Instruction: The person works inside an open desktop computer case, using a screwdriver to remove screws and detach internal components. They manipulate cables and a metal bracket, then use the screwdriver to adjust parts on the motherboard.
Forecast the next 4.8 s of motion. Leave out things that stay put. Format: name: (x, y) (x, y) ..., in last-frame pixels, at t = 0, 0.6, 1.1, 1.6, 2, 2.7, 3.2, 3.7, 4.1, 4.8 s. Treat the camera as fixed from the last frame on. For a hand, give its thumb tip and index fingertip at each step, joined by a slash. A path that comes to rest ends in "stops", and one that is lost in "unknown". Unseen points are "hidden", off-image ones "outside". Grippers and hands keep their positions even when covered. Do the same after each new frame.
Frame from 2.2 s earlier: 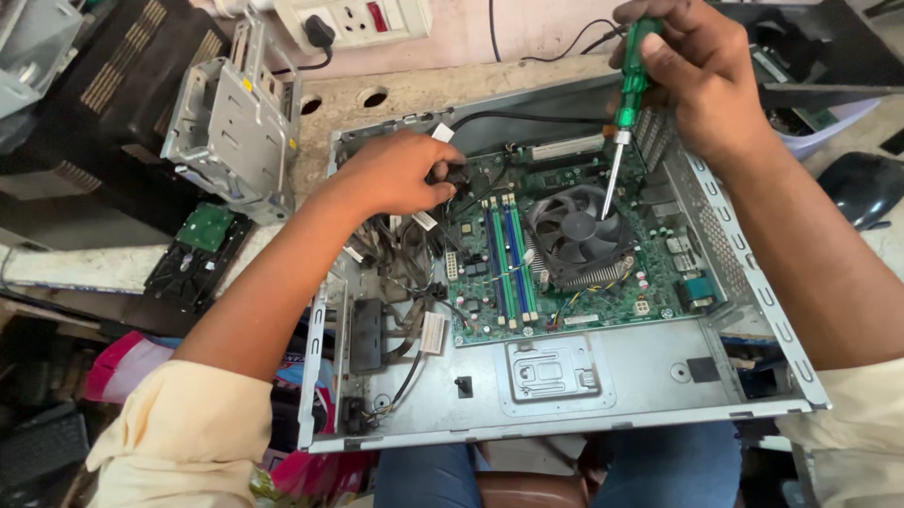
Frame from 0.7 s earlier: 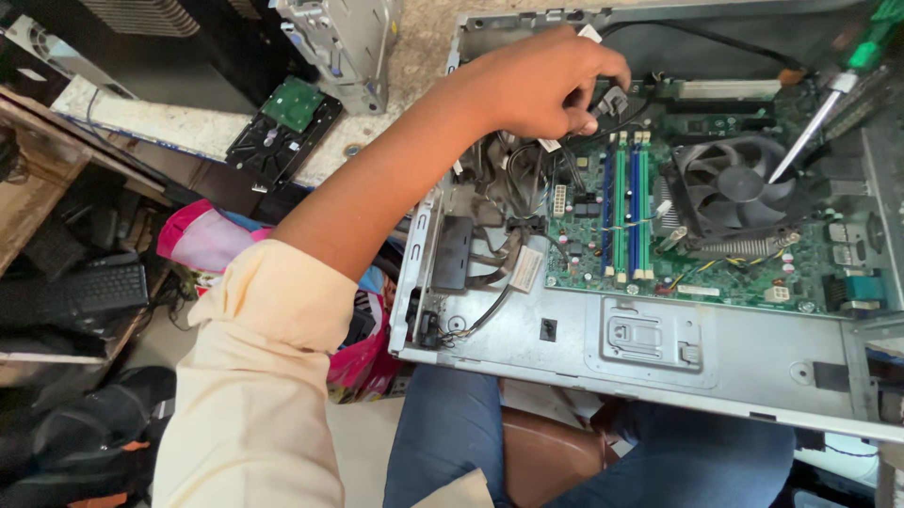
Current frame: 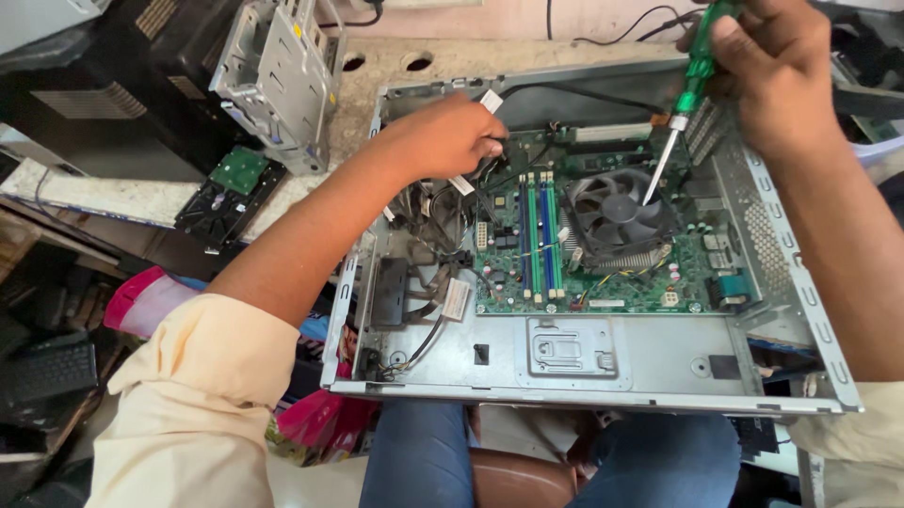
left hand: (496, 152)/(495, 147) (498, 156)/(494, 144) (468, 160)/(493, 150) (490, 149)/(501, 155) (486, 149)/(484, 154) (492, 155)/(486, 159) (496, 161)/(501, 147) (498, 151)/(490, 140) (461, 89)/(466, 80) (496, 176)/(462, 147)
right hand: (722, 27)/(709, 24) (714, 24)/(695, 9) (718, 27)/(704, 7) (710, 29)/(697, 16) (712, 31)/(692, 16) (716, 30)/(695, 25) (706, 45)/(694, 47) (717, 43)/(706, 49) (719, 41)/(703, 23) (723, 25)/(709, 7)

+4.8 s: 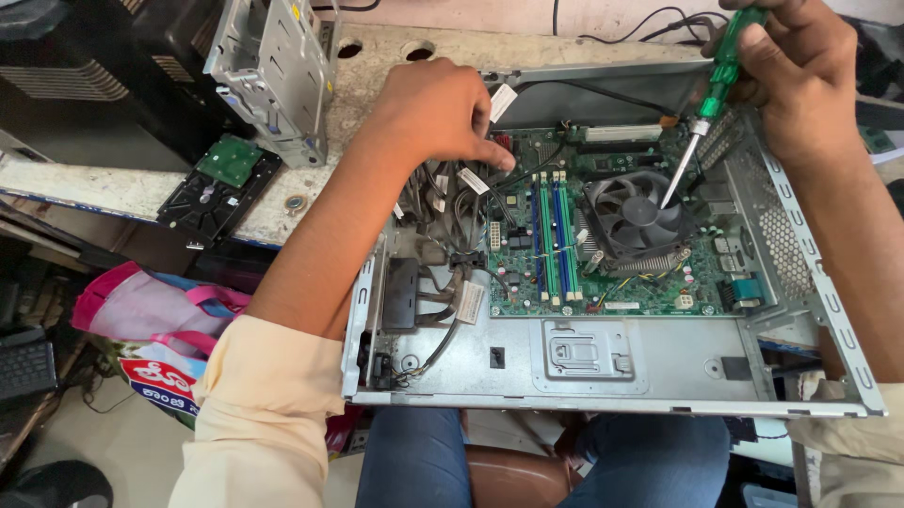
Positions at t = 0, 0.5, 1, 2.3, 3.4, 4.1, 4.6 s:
bundle of dusty black wires: (449, 205) (453, 213) (454, 216) (432, 170) (465, 215) (469, 229) (471, 252)
left hand: (503, 170)/(468, 138) (495, 196)/(486, 174) (516, 200)/(493, 181) (409, 128)/(393, 110) (459, 212)/(485, 201) (468, 238)/(484, 230) (468, 250)/(481, 245)
right hand: (747, 29)/(733, 10) (740, 32)/(725, 15) (747, 35)/(728, 32) (748, 30)/(736, 15) (750, 37)/(743, 44) (744, 41)/(737, 53) (752, 39)/(735, 55)

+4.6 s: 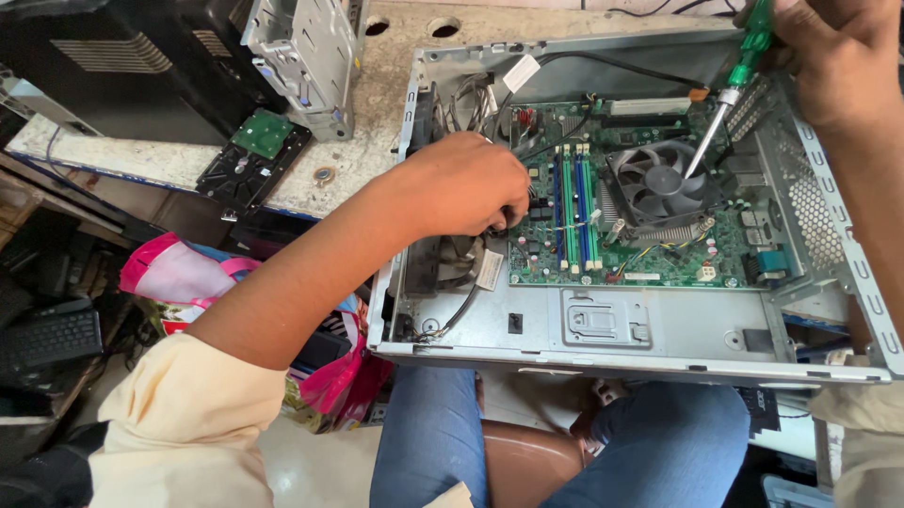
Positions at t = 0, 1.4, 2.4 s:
green-handled screwdriver: (736, 80) (729, 86) (717, 107)
bundle of dusty black wires: (494, 226) (479, 140) (479, 140)
left hand: (492, 224)/(504, 219) (585, 218)/(591, 205) (736, 237)/(735, 245)
right hand: (789, 8)/(770, 26) (778, 18)/(763, 26) (776, 68)/(766, 68)

